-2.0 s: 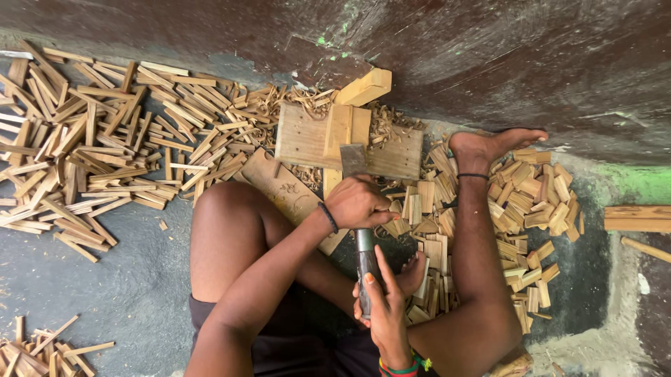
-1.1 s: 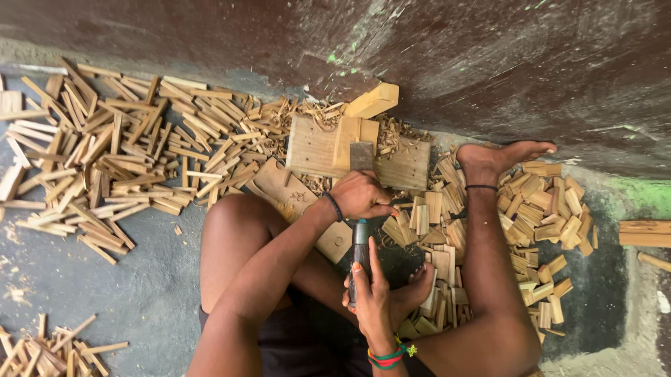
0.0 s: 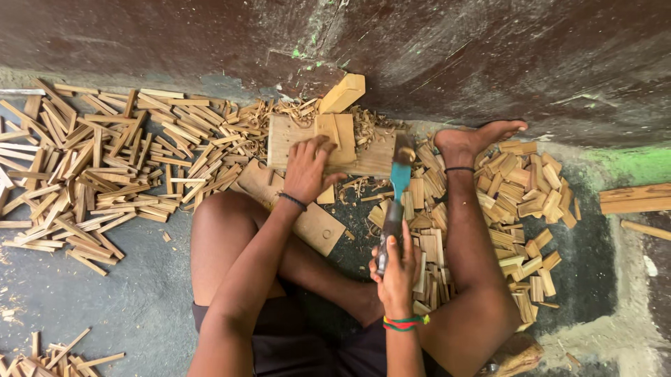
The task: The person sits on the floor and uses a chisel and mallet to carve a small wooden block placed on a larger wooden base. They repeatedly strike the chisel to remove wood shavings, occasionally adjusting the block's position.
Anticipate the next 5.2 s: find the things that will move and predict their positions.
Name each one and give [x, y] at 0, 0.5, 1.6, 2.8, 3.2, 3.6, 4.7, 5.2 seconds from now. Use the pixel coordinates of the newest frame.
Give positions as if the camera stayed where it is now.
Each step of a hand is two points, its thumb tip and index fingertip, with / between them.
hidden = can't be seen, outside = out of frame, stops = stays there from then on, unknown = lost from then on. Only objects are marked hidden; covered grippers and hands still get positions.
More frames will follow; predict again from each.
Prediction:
chisel with teal blade and dark handle: [396, 205] [358, 224] [358, 223] [360, 227] [355, 227] [351, 194] [353, 226] [356, 191]
left hand: [344, 175]/[331, 145] [332, 163]/[326, 127] [335, 155]/[320, 136] [393, 213]/[385, 207] [388, 209]/[378, 208] [375, 178]/[372, 180] [388, 209]/[374, 207] [391, 170]/[374, 170]
right hand: [390, 238]/[400, 219] [356, 263]/[367, 238] [353, 261]/[367, 237] [366, 270]/[372, 245] [359, 270]/[367, 244] [349, 232]/[362, 209] [359, 266]/[366, 239] [358, 226]/[364, 204]

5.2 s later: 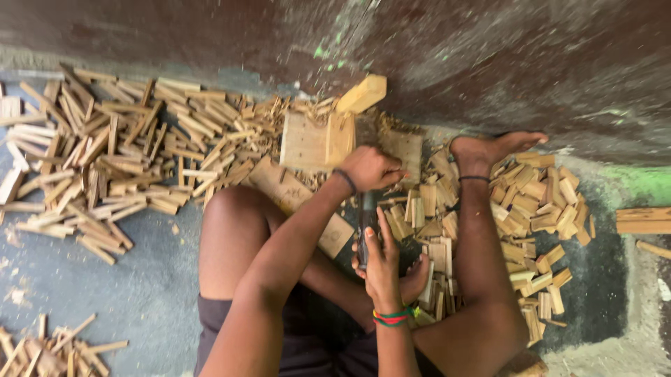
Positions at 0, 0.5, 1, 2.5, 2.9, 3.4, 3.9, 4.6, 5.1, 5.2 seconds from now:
chisel with teal blade and dark handle: [368, 195] [408, 218] [381, 220] [355, 221] [356, 215] [358, 188] [378, 218] [365, 204] [374, 189] [392, 197]
left hand: [405, 175]/[387, 174] [356, 162]/[358, 141] [351, 162]/[353, 139] [391, 213]/[380, 210] [390, 208]/[379, 202] [399, 179]/[378, 168] [415, 211]/[400, 204] [396, 192]/[382, 191] [387, 172]/[379, 162] [365, 162]/[353, 142]
right hand: [369, 230]/[376, 208] [402, 257]/[413, 237] [380, 259]/[390, 240] [353, 263]/[366, 236] [352, 256]/[367, 229] [363, 221]/[370, 199] [381, 260]/[389, 236] [363, 242]/[374, 219] [374, 229]/[382, 207] [386, 238]/[398, 216]

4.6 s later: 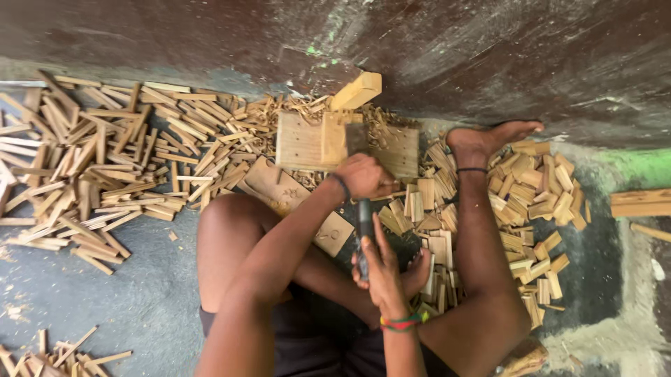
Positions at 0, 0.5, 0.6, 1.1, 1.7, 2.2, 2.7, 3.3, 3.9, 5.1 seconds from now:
chisel with teal blade and dark handle: [364, 201] [373, 186] [391, 193] [378, 212] [376, 207] [377, 203] [379, 198] [386, 201] [384, 207] [384, 208]
thin wooden stick: [349, 125] [349, 125] [348, 125] [343, 127] [248, 156] hidden hidden hidden hidden hidden
left hand: [394, 187]/[380, 187] [385, 168]/[377, 158] [363, 158]/[350, 139] [340, 139]/[328, 134] [247, 180]/[240, 182] [50, 366]/outside [119, 302]/[82, 306] [149, 299]/[122, 298] [176, 249]/[155, 250] [123, 157]/[101, 142]
right hand: [364, 239]/[374, 215] [374, 225]/[381, 203] [387, 234]/[398, 211] [396, 248]/[376, 232] [387, 238]/[374, 222] [361, 227]/[361, 225] [400, 226]/[371, 219] [437, 251]/[393, 221] [363, 230]/[367, 230] [362, 233]/[367, 230]

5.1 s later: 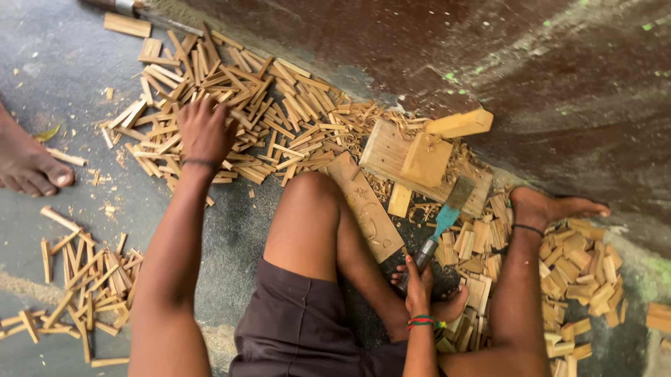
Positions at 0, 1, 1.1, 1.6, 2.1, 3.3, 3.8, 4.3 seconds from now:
thin wooden stick: hidden [262, 85] [271, 91] [398, 148] [447, 172] [429, 163] stops
left hand: [245, 114]/[235, 96] [265, 91]/[257, 82] [279, 85]/[274, 76] [392, 135]/[398, 131] [446, 160]/[455, 157] [423, 159]/[435, 149] [414, 179]/[425, 156] [431, 178]/[426, 146]

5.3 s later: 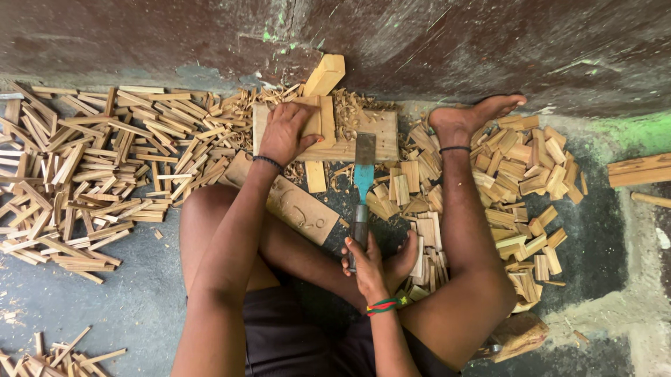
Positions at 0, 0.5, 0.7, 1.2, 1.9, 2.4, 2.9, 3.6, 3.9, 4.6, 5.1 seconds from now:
chisel with teal blade and dark handle: [363, 203] [355, 206] [338, 220] [341, 218] [343, 215] [338, 215] [333, 200] [335, 174] [359, 192] [375, 223] [349, 218]
left hand: [322, 140]/[317, 107] [371, 194]/[368, 150] [381, 211]/[372, 197] [378, 208]/[359, 203] [380, 198]/[360, 193] [377, 199]/[348, 196] [375, 187]/[354, 180] [378, 164]/[356, 154] [396, 184]/[383, 173] [409, 212]/[396, 207] [378, 201]/[361, 200]
right hand: [346, 238]/[352, 235] [353, 249]/[362, 227] [346, 256]/[345, 238] [350, 253]/[349, 236] [352, 250]/[347, 235] [339, 253]/[339, 241] [333, 228]/[332, 233] [340, 199]/[333, 199] [365, 225]/[357, 223] [375, 262]/[385, 239] [355, 254]/[362, 229]

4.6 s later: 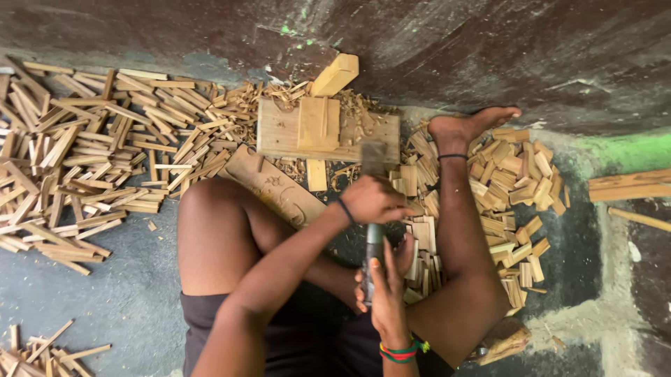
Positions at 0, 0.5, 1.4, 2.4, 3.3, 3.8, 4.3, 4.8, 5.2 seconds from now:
chisel with teal blade and dark handle: [374, 223] [349, 217] [349, 216] [347, 214] [343, 202] [341, 201] [335, 171] [388, 192] [368, 209]
left hand: [409, 214]/[395, 209] [379, 202]/[362, 200] [381, 200]/[365, 198] [378, 196]/[363, 195] [376, 187]/[355, 183] [374, 186]/[354, 182] [370, 155]/[360, 152] [322, 155]/[309, 127] [323, 147]/[315, 119]
right hand: [373, 261]/[382, 240] [355, 253]/[361, 229] [356, 251]/[362, 228] [357, 248]/[362, 225] [347, 236]/[354, 215] [344, 235]/[351, 215] [337, 201]/[345, 180] [388, 225]/[392, 207] [372, 243]/[375, 225]

